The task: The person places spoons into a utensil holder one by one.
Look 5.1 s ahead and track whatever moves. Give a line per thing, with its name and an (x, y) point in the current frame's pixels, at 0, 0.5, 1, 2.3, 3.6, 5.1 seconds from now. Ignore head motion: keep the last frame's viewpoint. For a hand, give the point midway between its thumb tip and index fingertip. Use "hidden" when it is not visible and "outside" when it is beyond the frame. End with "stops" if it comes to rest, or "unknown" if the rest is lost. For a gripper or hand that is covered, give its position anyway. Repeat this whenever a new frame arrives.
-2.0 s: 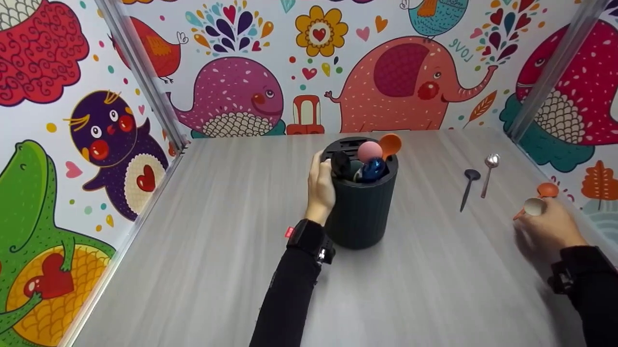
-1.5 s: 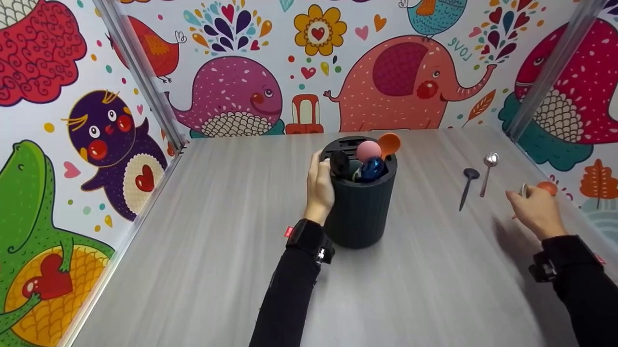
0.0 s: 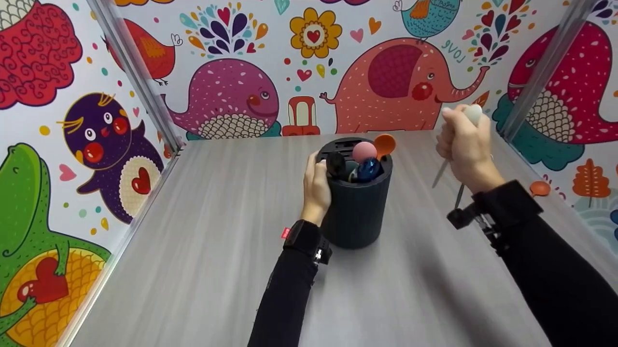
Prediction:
white spoon: (455, 147) (426, 133) (411, 133) (386, 139) (380, 166) (380, 166)
right hand: (447, 122) (418, 108) (404, 111) (370, 125) (429, 127) (487, 168)

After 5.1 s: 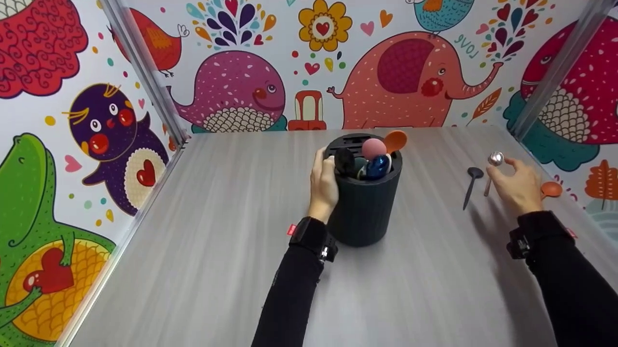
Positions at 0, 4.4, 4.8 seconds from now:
orange spoon: (545, 195) (501, 196) (485, 172)
right hand: (498, 167) (496, 211) (479, 182)

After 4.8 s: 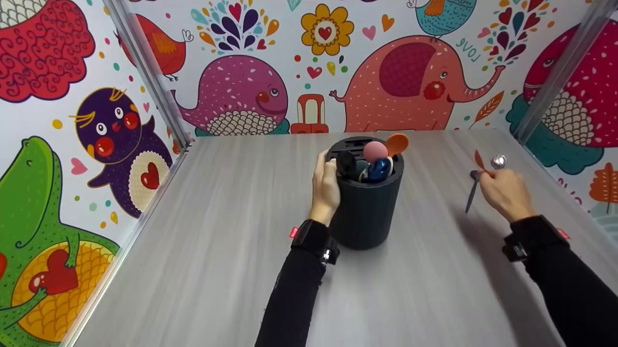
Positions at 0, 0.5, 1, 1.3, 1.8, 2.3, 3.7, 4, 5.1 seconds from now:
orange spoon: (487, 174) (476, 160) (468, 146) (460, 136) (447, 127) (433, 116) (405, 116) (395, 133) (392, 165)
right hand: (481, 185) (466, 167) (456, 153) (448, 145) (434, 131) (421, 121) (395, 123) (382, 118) (408, 104)

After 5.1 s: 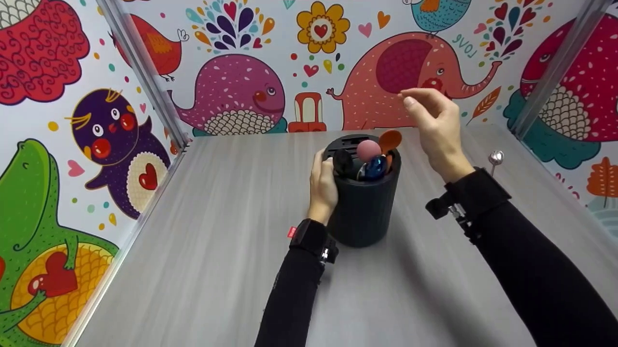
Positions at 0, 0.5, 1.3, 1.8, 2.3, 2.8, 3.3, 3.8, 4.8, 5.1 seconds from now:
dark navy spoon: (470, 185) (470, 185) (470, 185) (470, 185) (470, 185) (470, 185) (472, 189) (474, 191) (468, 198) (464, 202)
right hand: (404, 101) (433, 103) (477, 130) (482, 153) (466, 183) (457, 200) (460, 214) (461, 203) (466, 208) (468, 210)

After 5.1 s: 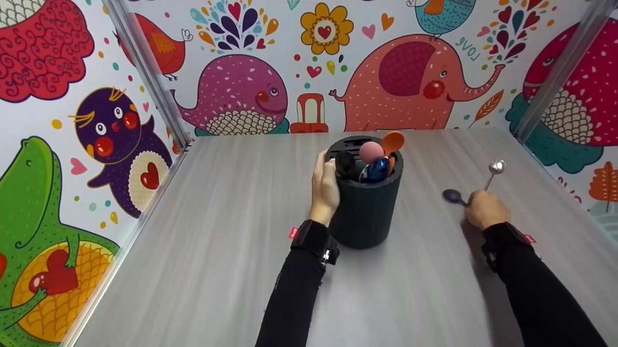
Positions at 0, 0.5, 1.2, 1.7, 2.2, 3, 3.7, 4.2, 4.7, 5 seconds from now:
dark navy spoon: (466, 204) (463, 209) (459, 212) (461, 194) (462, 180) (444, 154) (438, 127) (419, 119) (403, 131) (403, 144)
right hand: (470, 213) (466, 217) (457, 220) (456, 200) (450, 179) (434, 153) (428, 127) (412, 120) (397, 129) (395, 134)

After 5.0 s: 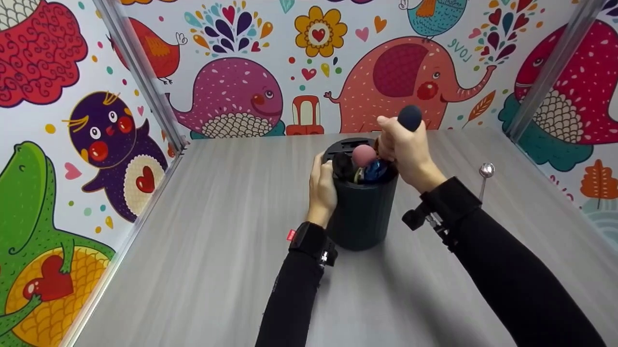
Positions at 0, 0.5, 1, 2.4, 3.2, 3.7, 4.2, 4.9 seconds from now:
dark navy spoon: (397, 145) (390, 140) (392, 162) stops
right hand: (389, 135) (373, 124) (376, 109) (446, 113) (475, 140) (480, 164) (473, 187) (469, 203)

